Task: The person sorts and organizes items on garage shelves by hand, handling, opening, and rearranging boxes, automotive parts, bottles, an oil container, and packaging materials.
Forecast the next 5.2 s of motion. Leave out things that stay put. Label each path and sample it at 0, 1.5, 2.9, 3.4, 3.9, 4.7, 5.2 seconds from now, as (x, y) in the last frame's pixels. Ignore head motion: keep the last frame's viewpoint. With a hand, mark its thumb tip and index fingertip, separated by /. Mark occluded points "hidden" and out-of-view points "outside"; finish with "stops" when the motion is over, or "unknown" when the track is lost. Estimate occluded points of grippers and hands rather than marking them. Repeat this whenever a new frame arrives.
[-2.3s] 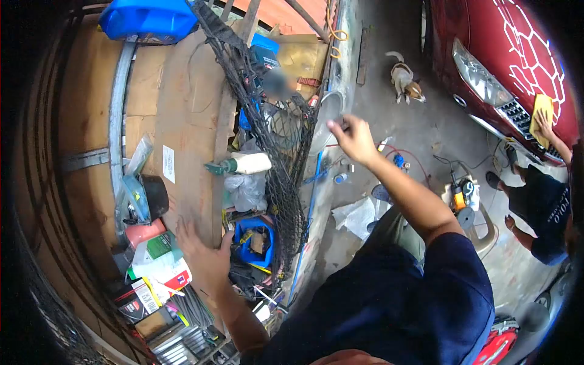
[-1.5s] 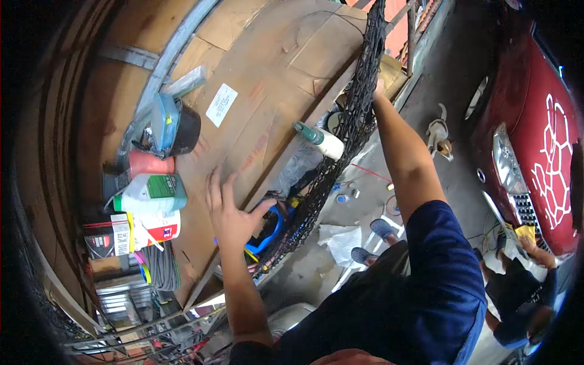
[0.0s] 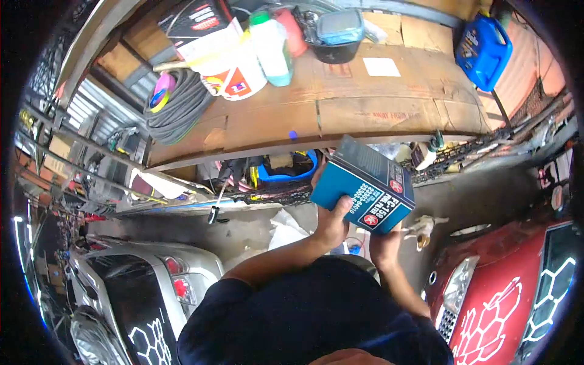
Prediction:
teal fuel filter box: (363, 185) (313, 11) (301, 3) stops
white spray bottle with green trigger: hidden hidden (432, 158) (462, 175) (501, 151) stops
black cargo net: (292, 194) (292, 194) (292, 194) (292, 194) (424, 172) (464, 179) (474, 165)
left hand: (346, 201)/(339, 169) (277, 127)/(268, 123) (389, 199)/(393, 190) (349, 189)/(350, 179) (382, 199)/(385, 175) (434, 153)/(440, 132) (438, 147)/(441, 132)
right hand: (395, 223)/(391, 195) (311, 16)/(344, 0) (424, 175)/(441, 171) (456, 178)/(471, 177) (497, 153)/(507, 151) unknown

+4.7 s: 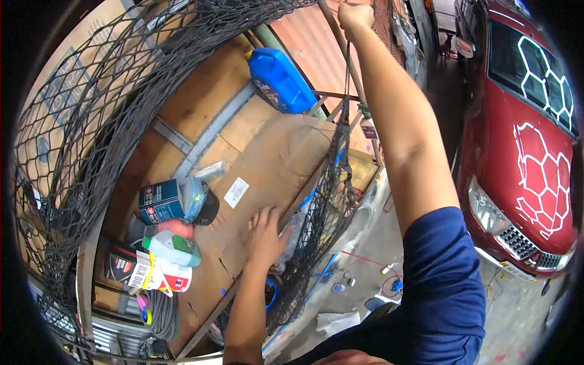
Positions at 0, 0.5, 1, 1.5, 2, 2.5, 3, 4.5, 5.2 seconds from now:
black cargo net: (321, 219) (333, 202) (326, 203) (329, 209) (333, 211) (324, 256) (326, 290) (312, 290) (312, 290)
brown Honda cardboard box: hidden hidden hidden hidden hidden (336, 197) (336, 197) (345, 215) (238, 275)
left hand: (292, 226)/(279, 209) (299, 211)/(293, 197) (299, 211)/(293, 196) (299, 211)/(294, 196) (299, 211)/(293, 195) (299, 210)/(293, 197) (286, 215)/(283, 202) (327, 300)/(324, 293) (252, 302)/(216, 277)
right hand: (343, 2)/(343, 7) outside outside outside (317, 3)/outside (340, 116)/(344, 115) (376, 240)/(377, 239) (363, 228)/(364, 204) (284, 269)/(245, 242)

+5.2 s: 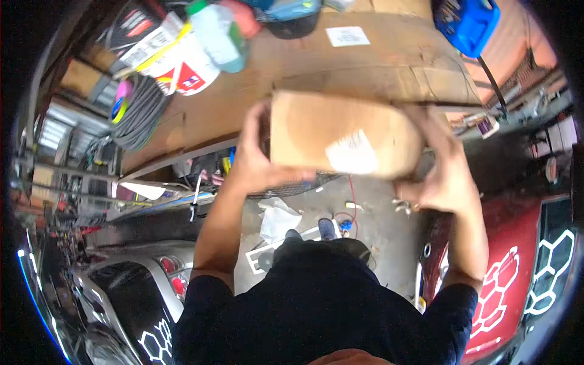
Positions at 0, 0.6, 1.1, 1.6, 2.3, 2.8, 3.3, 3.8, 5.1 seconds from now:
brown Honda cardboard box: (345, 135) (275, 102) (272, 109) (266, 98) (185, 104) (172, 101) (174, 105) (211, 109) (199, 112)
small shiny metal part: hidden hidden hidden hidden (408, 141) (406, 141) (410, 131) (408, 161) hidden
left hand: (310, 175)/(278, 107) (250, 120)/(242, 95) (251, 119)/(228, 101) (243, 118)/(232, 95) (187, 126)/(171, 118) (177, 127)/(169, 126) (137, 135)/(149, 120) (198, 135)/(165, 101) (185, 130)/(163, 114)
right hand: (405, 178)/(405, 111) (332, 130)/(322, 123) (305, 112)/(302, 103) (286, 60)/(288, 54) (406, 157)/(410, 155) (410, 137)/(417, 131) (401, 136)/(402, 134) (404, 159)/(410, 152) (406, 133)/(412, 138)

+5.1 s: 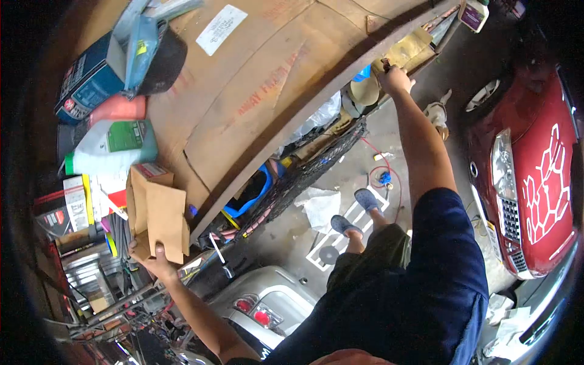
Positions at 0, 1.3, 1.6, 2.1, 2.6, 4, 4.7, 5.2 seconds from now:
red-handled pliers: (387, 66) (412, 179) (421, 206) (401, 164) stops
blue and green aerosol can: (362, 73) (362, 73) (362, 73) (362, 73) (359, 56) (376, 174) (368, 165) (368, 165)
left hand: (156, 243)/(135, 239) (154, 239)/(134, 238) (154, 239)/(135, 238) (153, 239)/(134, 237) (153, 241)/(133, 237) (340, 278)/(327, 238) (312, 295)/(304, 288) (340, 298)/(336, 296)
right hand: (384, 72)/(394, 72) (414, 187)/(419, 194) (414, 215)/(420, 216) (410, 208)/(413, 207) (352, 80)/(377, 71) (431, 209)/(429, 174) (407, 202)/(422, 194) (443, 189)/(441, 181)

